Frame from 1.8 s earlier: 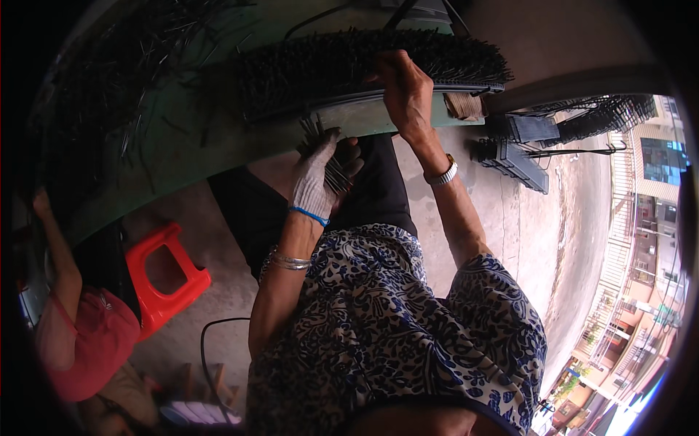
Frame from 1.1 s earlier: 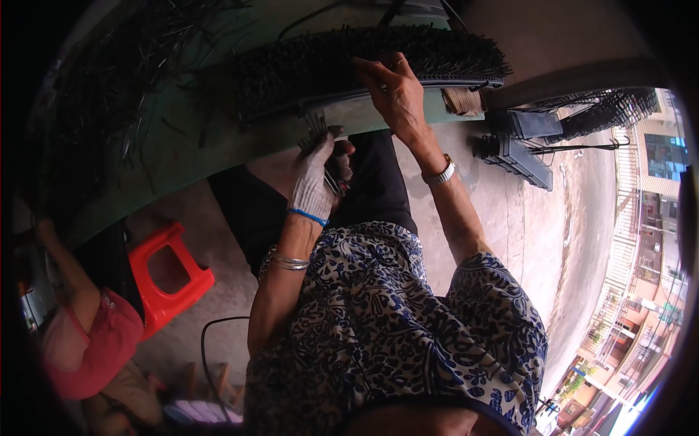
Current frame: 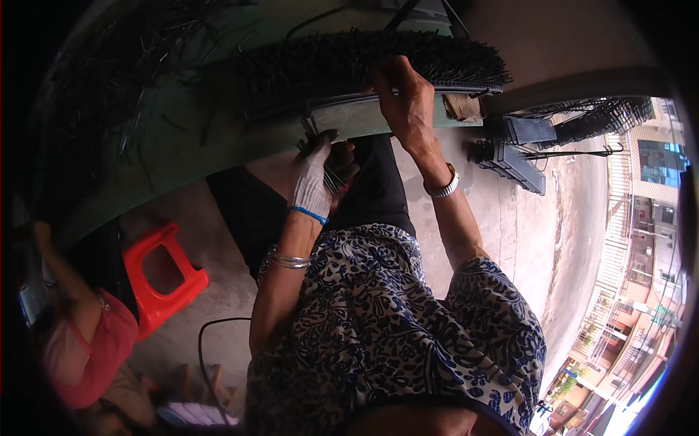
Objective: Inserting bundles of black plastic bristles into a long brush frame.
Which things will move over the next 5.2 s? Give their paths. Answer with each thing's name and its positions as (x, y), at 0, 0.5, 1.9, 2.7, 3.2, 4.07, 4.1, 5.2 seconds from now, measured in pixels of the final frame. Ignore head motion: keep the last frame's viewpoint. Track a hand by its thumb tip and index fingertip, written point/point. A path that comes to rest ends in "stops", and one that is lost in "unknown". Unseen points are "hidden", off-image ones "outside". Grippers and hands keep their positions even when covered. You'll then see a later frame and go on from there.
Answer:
left hand: (326, 136)/(334, 135) (321, 138)/(333, 138) (332, 138)/(345, 139) (316, 137)/(325, 133) stops
right hand: (377, 72)/(379, 73) (366, 71)/(367, 68) (335, 115)/(330, 110) (355, 61)/(358, 58) (354, 64)/(358, 63) (347, 68)/(347, 62) (344, 69)/(345, 63) (366, 70)/(368, 70)

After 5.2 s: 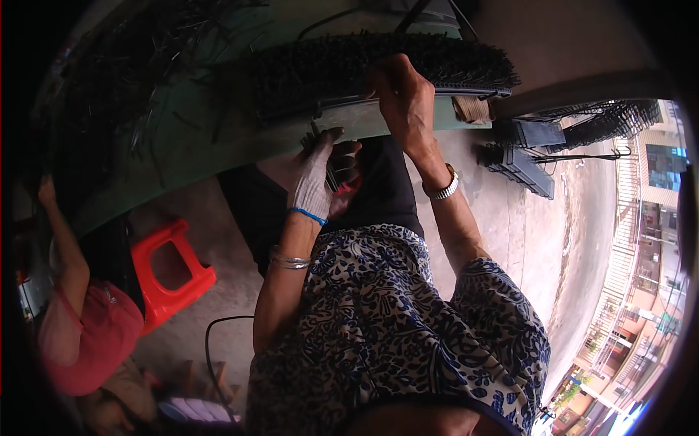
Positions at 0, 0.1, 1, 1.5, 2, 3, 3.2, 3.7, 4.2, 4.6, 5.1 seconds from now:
left hand: (327, 135)/(340, 133) (331, 133)/(344, 131) (329, 137)/(348, 138) (329, 138)/(346, 140) (334, 136)/(351, 138) (348, 142)/(363, 148) (353, 141)/(368, 143) (352, 142)/(365, 147) (335, 141)/(346, 141) (326, 141)/(340, 137) (327, 141)/(340, 137)
right hand: (377, 71)/(379, 71) (373, 62)/(375, 62) (366, 64)/(371, 64) (361, 61)/(367, 62) (355, 68)/(355, 65) (344, 99)/(344, 85) (349, 121)/(345, 118) (352, 129)/(348, 129) (378, 67)/(380, 69) (354, 66)/(358, 65) (342, 70)/(339, 65)

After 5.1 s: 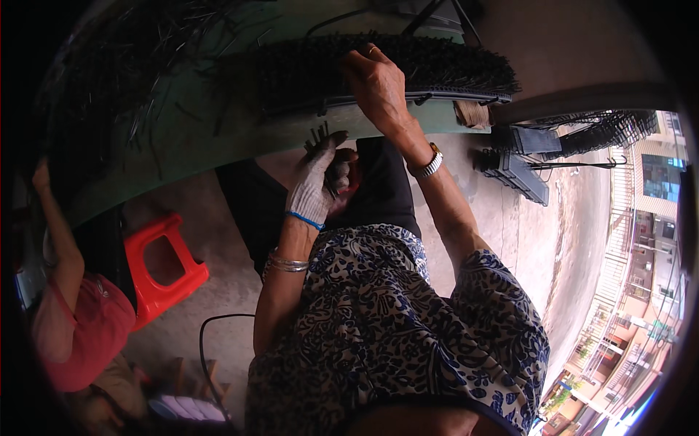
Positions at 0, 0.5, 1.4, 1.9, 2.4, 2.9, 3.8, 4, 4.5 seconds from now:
left hand: (329, 138)/(343, 135) (330, 141)/(344, 138) (345, 140)/(355, 142) (329, 137)/(345, 137) (327, 141)/(345, 140) (333, 142)/(350, 141) (343, 141)/(359, 141) (326, 145)/(342, 146) (322, 143)/(338, 145)
right hand: (348, 68)/(346, 63) (348, 74)/(344, 63) (350, 128)/(343, 123) (375, 65)/(372, 61) (375, 68)/(369, 61) (355, 72)/(350, 60) (348, 129)/(346, 128) (368, 74)/(370, 69) (343, 62)/(346, 58)

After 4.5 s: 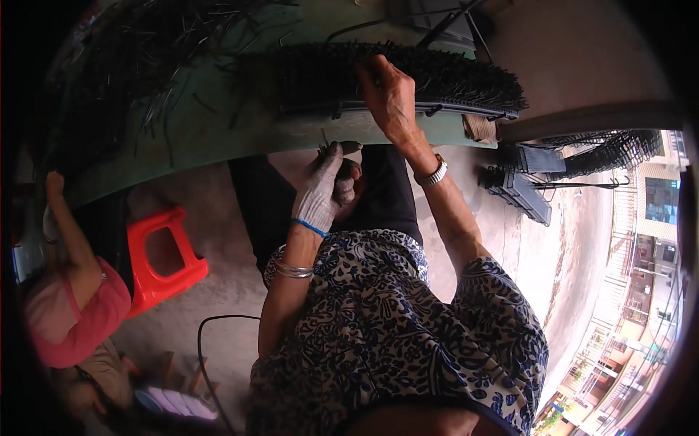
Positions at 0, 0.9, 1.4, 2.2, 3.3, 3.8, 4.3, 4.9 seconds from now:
bundle of black plastic bristles: (329, 156) (337, 172) (333, 164) (346, 156) (339, 153) (323, 148) (331, 148) (336, 149)
left hand: (335, 144)/(350, 148) (342, 145)/(351, 141) (336, 144)/(352, 141) (352, 151)/(368, 153) (345, 151)/(358, 156) (334, 146)/(346, 146) (336, 144)/(356, 147) (337, 145)/(358, 147)
right hand: (361, 69)/(364, 65) (374, 71)/(381, 70) (365, 67)/(372, 66) (348, 137)/(343, 129) (356, 132)/(353, 134) (383, 92)/(384, 92) (380, 73)/(385, 73) (361, 72)/(363, 69)

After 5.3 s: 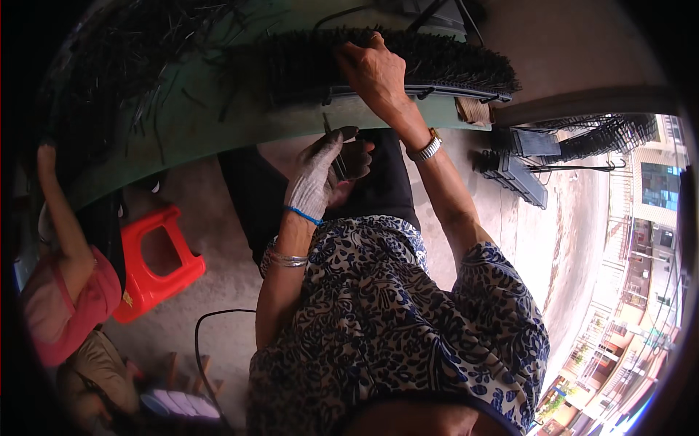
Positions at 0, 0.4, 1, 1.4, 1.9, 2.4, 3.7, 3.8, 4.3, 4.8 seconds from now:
bundle of black plastic bristles: (335, 153) (335, 154) (340, 159) (338, 157) (338, 155) (348, 93) hidden hidden hidden hidden
left hand: (336, 131)/(352, 132) (336, 133)/(352, 132) (342, 133)/(359, 138) (342, 134)/(359, 140) (345, 135)/(360, 140) (330, 133)/(342, 138) (233, 113)/(256, 110) (211, 108)/(231, 103) (237, 113)/(255, 112) (239, 115)/(257, 112)
right hand: (341, 59)/(342, 52) (344, 73)/(343, 54) (338, 129)/(333, 124) (338, 130)/(336, 127) (339, 130)/(343, 128) (362, 85)/(363, 85) (314, 54)/(312, 38) (274, 39)/(273, 32) (216, 24)/(250, 12) (214, 14)/outside

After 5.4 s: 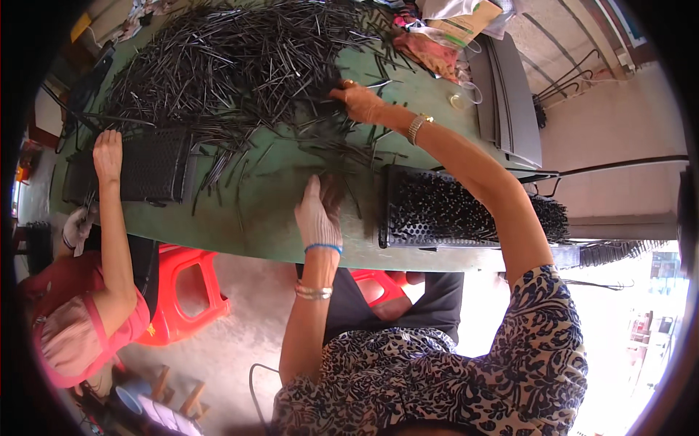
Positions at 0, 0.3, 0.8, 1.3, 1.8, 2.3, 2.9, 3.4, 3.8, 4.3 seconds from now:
bundle of black plastic bristles: hidden (340, 145) (340, 145) (349, 143) (342, 145) (322, 140) (297, 132) (297, 141) (273, 143) (297, 165)
left hand: (314, 175)/(323, 173) (306, 162)/(316, 160) (302, 161)/(310, 160) (310, 152)/(323, 148) (312, 146)/(323, 142) (317, 122)/(328, 121) (297, 101)/(303, 103) (279, 105)/(286, 109) (252, 110)/(261, 119) (298, 134)/(306, 131)
right hand: (351, 102)/(333, 90) (340, 117)/(324, 103) (307, 110)/(330, 88) (335, 119)/(321, 101) (347, 127)/(345, 122) (324, 132)/(324, 127) (325, 113)/(327, 105) (323, 147)/(332, 153) (365, 131)/(369, 136) (308, 167)/(316, 144)

